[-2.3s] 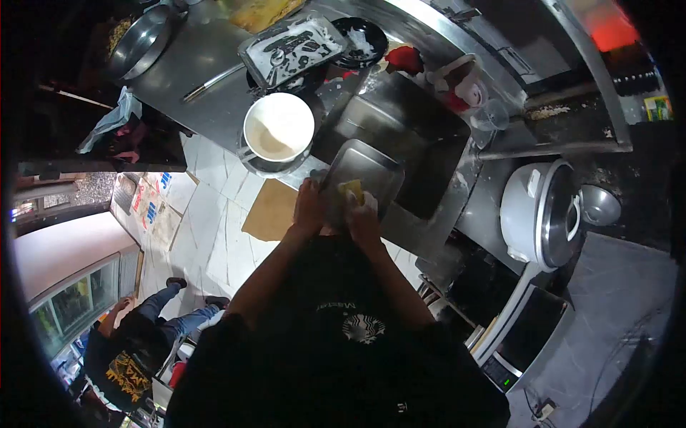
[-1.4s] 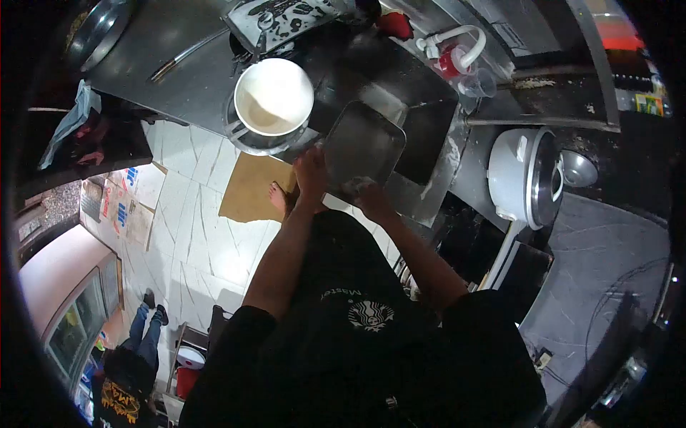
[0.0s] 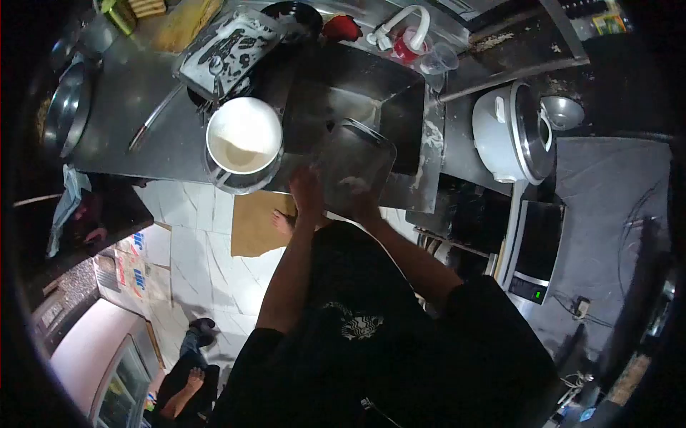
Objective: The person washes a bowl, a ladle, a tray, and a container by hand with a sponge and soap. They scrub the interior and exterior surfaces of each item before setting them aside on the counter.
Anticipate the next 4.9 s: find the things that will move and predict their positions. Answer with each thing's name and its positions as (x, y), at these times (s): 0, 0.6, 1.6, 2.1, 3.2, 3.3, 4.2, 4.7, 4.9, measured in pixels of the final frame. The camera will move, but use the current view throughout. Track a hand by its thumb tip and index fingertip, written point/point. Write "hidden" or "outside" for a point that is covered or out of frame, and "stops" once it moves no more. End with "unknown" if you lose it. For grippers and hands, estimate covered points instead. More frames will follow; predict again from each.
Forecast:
rectangular metal tray: (355, 167) (352, 174) (356, 136) (359, 117) (392, 123) (394, 125) (386, 92) (228, 40) (231, 46)
yellow sponge: (354, 186) (356, 152) (375, 164) (434, 147) (455, 134) (472, 144) (448, 105) (397, 87) (389, 143)
left hand: (313, 171)/(311, 172) (315, 174)/(312, 174) (347, 140)/(353, 135) (352, 41)/(360, 46) (402, 96)/(397, 89) (391, 73)/(384, 71) (414, 80)/(394, 85) (251, 64)/(254, 59) (255, 68)/(251, 66)
right hand: (351, 189)/(350, 184) (338, 164)/(337, 151) (382, 186)/(377, 166) (432, 166)/(429, 151) (451, 123)/(459, 114) (459, 129)/(464, 118) (433, 95)/(442, 89) (391, 81)/(402, 66) (384, 147)/(388, 135)

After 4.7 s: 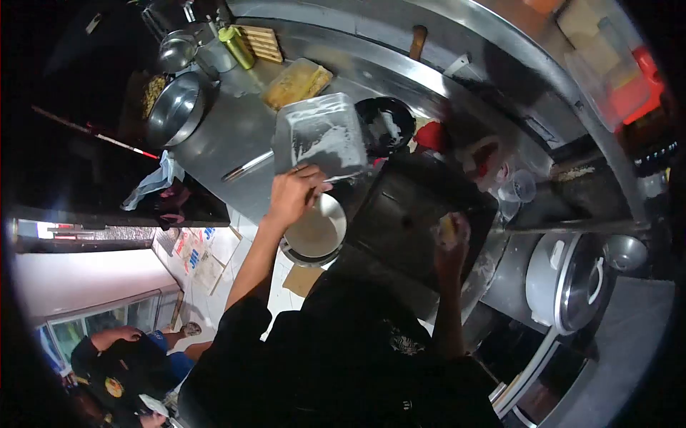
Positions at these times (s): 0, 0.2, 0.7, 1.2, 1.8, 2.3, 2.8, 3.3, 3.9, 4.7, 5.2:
yellow sponge: (449, 229) (440, 263) hidden hidden (423, 257) (447, 250) (476, 208) (504, 165) stops
left hand: (321, 189)/(324, 186) (330, 183)/(328, 180) (341, 221)/(332, 203) (365, 283)/(368, 271) (405, 249)/(413, 235) (427, 260)/(431, 262) (418, 239)/(421, 243) (404, 233)/(406, 238) (416, 228)/(418, 232) (445, 197)/(449, 202) (454, 192)/(458, 198)
right hand: (440, 228)/(454, 216) (433, 267)/(440, 257) (415, 255)/(419, 246) (394, 217)/(398, 209) (420, 263)/(416, 251) (452, 244)/(443, 245) (481, 199)/(485, 203) (474, 176)/(474, 170) (448, 185)/(445, 180) (440, 184)/(441, 180) (444, 187)/(446, 183)

